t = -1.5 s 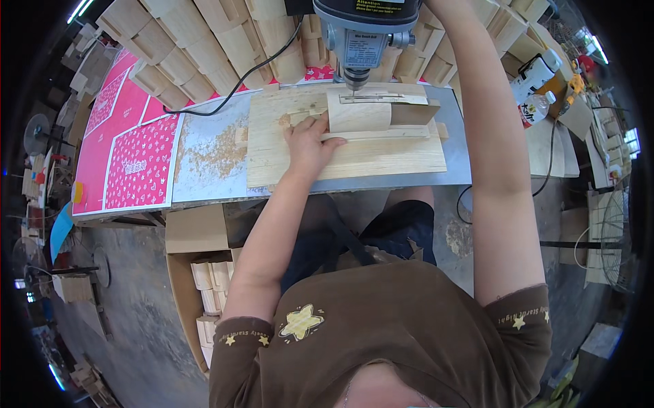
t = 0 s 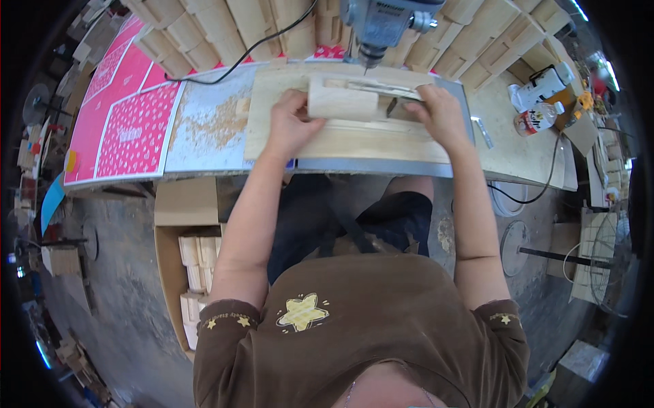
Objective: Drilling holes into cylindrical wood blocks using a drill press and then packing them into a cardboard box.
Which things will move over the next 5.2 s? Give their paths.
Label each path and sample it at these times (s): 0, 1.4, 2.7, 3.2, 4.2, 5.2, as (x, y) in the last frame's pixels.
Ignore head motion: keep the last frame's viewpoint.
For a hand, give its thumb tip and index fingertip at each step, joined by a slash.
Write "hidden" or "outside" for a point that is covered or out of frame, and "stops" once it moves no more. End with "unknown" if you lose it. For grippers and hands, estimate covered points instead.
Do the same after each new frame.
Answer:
cylindrical wood block: (342, 100) (188, 310) stops
cylindrical wood block: (153, 43) hidden (147, 39) (100, 138) (318, 145) (347, 92)
wooden drilling jig with metal guide: (393, 108) (389, 128) (396, 143) (400, 127) (385, 136) (388, 100)
left hand: (322, 119)/(313, 102) (202, 291)/(194, 293) (168, 38)/(156, 34) (139, 88)/(124, 95) (316, 126)/(315, 115) (325, 124)/(315, 96)
right hand: (409, 104)/(418, 93) (412, 127)/(416, 110) (412, 146)/(420, 127) (416, 127)/(421, 108) (402, 134)/(408, 113) (391, 96)/(399, 75)

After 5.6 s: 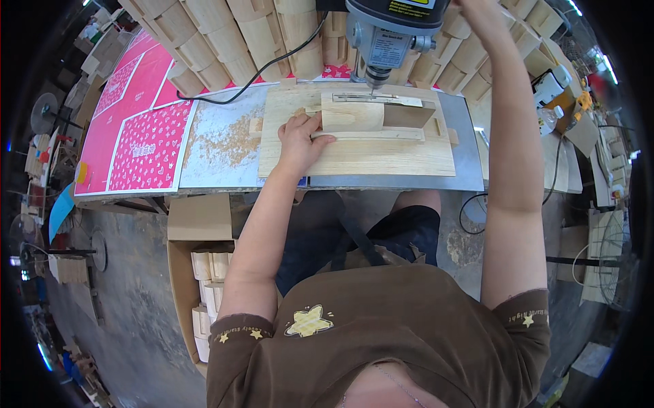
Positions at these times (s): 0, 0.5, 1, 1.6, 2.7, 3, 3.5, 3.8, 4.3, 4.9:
cylindrical wood block: (353, 111) (353, 112) (362, 113) (376, 111) (363, 117) (284, 135) (315, 147) (347, 140) (367, 112) (354, 111)
wooden drilling jig with metal guide: (392, 117) (393, 119) (402, 119) (414, 118) (402, 124) (395, 136) (391, 147) (390, 146) (403, 121) (393, 118)
drill press feed lever with red knob: (446, 14) (438, 66) (443, 30) (438, 67) hidden hidden hidden hidden (450, 14) (450, 14)
left hand: (333, 141)/(324, 115) (332, 141)/(324, 116) (341, 142)/(334, 117) (355, 138)/(346, 115) (344, 138)/(335, 118) (269, 145)/(262, 138) (296, 132)/(291, 148) (329, 127)/(324, 143) (353, 152)/(334, 117) (332, 141)/(323, 115)
right hand: outside (434, 91)/(433, 92) outside (434, 90)/(434, 95) (416, 120)/(423, 108) (417, 131)/(422, 120) (413, 141)/(417, 127) (408, 143)/(412, 129) (408, 119)/(412, 100) (468, 3)/outside

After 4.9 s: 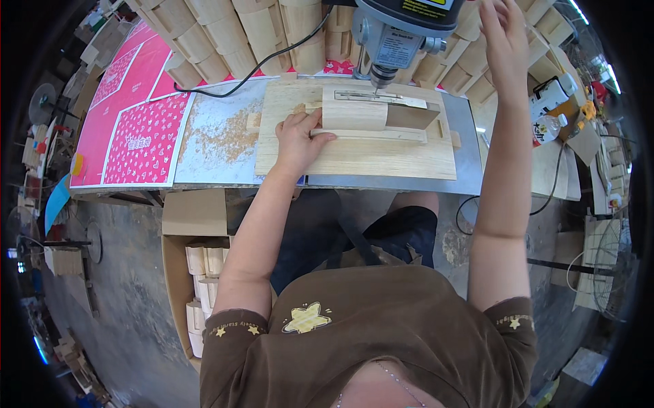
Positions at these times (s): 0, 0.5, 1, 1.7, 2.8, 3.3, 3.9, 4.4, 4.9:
cylindrical wood block: (355, 109) (354, 109) (359, 107) (382, 109) (390, 105) (373, 107) (303, 137) (316, 134) (379, 127)
wooden drilling jig with metal guide: (394, 117) (394, 116) (402, 115) (422, 119) (434, 116) (422, 122) (387, 132) (394, 140) (416, 134)
drill press feed lever with red knob: (460, 14) (445, 63) (443, 71) (460, 6) (482, 2) (466, 1) (445, 1) hidden hidden
left hand: (331, 139)/(323, 112) (331, 138)/(323, 112) (337, 135)/(328, 109) (358, 138)/(349, 110) (375, 134)/(362, 104) (355, 132)/(344, 113) (288, 130)/(287, 139) (301, 115)/(297, 126) (355, 138)/(341, 121)
right hand: (480, 6)/outside (451, 82)/(447, 82) (433, 98)/(429, 89) outside outside (431, 111)/(434, 103) (408, 128)/(417, 114) (415, 136)/(425, 123) (423, 135)/(431, 117)

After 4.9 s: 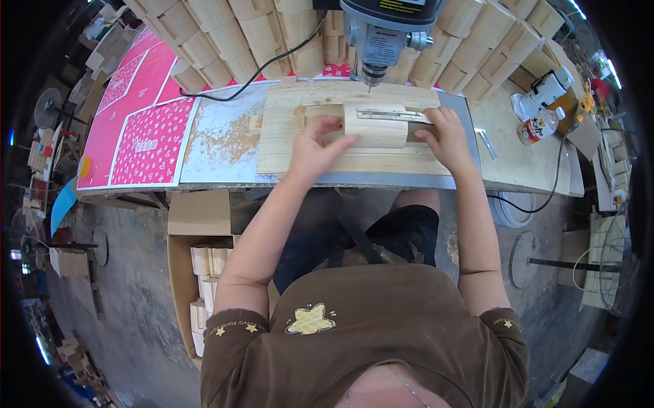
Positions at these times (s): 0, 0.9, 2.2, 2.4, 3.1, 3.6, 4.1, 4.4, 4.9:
cylindrical wood block: (375, 125) (351, 110) (375, 112) (369, 111) (378, 110) (342, 125) (207, 206) (187, 271) (195, 284)
wooden drilling jig with metal guide: (412, 132) (392, 117) (413, 118) (408, 117) (416, 119) (390, 130) (395, 143) (398, 131) (404, 131)
drill press feed lever with red knob: hidden (442, 18) (443, 29) (429, 58) (442, 18) (444, 8) stops
left hand: (352, 136)/(338, 121) (332, 140)/(324, 114) (351, 139)/(343, 121) (349, 138)/(339, 123) (362, 134)/(351, 111) (322, 145)/(313, 130) (192, 226)/(201, 217) (187, 280)/(190, 283) (199, 282)/(200, 292)
right hand: (419, 132)/(426, 114) outside outside/(458, 8) (435, 76)/(436, 86) outside (417, 127)/(418, 110) (419, 137)/(417, 120) (424, 128)/(423, 111) (429, 129)/(431, 110)

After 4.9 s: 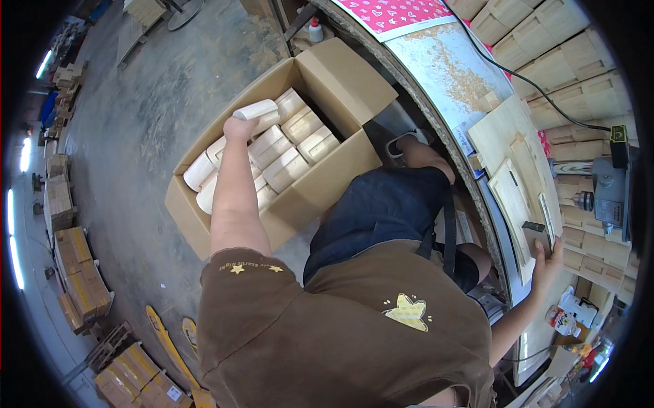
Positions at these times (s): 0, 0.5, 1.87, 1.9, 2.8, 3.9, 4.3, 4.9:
cylindrical wood block: hidden hidden outside outside (521, 167) (549, 197) (539, 181) (538, 180)
wooden drilling jig with metal guide: (530, 224) (532, 224) (523, 238) (522, 237) (528, 216) (548, 225) (540, 211) (540, 210)
drill press feed lever with red knob: (624, 223) (624, 223) (624, 223) (624, 223) (624, 223) (624, 223) (624, 223) (606, 234)
left hand: (262, 118)/(251, 127) (243, 123)/(238, 108) (449, 3)/outside (449, 2)/outside (517, 161)/(518, 147) (521, 199)/(534, 169) (506, 172)/(518, 156) (505, 171)/(517, 157)
right hand: (542, 245)/(554, 238) (541, 244)/(552, 237) (525, 254)/(540, 248) (525, 254)/(540, 249) (538, 236)/(551, 229) (546, 229)/(560, 225) (571, 224)/(584, 225) (616, 242)/(616, 244)

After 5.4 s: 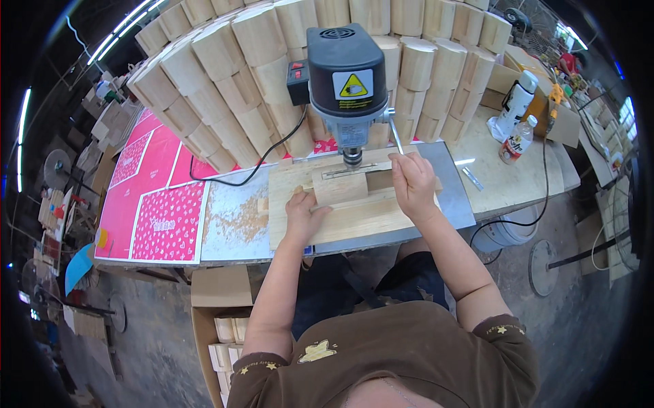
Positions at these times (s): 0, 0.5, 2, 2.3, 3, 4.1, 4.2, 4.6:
cylindrical wood block: (340, 184) (362, 177) (319, 194) (302, 212) (357, 187) (338, 182) stops
wooden drilling jig with metal guide: (377, 181) (397, 175) (384, 185) (380, 197) (390, 185) (375, 180) stops
drill press feed lever with red knob: (395, 136) (399, 84) (394, 80) hidden hidden (402, 107) (399, 119) (402, 124)
left hand: (328, 209)/(321, 197) (346, 202)/(337, 191) (305, 210)/(297, 202) (286, 208)/(286, 218) (348, 212)/(330, 191) (330, 211)/(319, 189) stops
right hand: (395, 160)/(395, 157) (393, 50)/(400, 58) (398, 177)/(401, 167) (396, 190)/(398, 176) (397, 183)/(394, 165) (405, 97)/(411, 101) (400, 135)/(404, 140) (402, 144)/(400, 143)

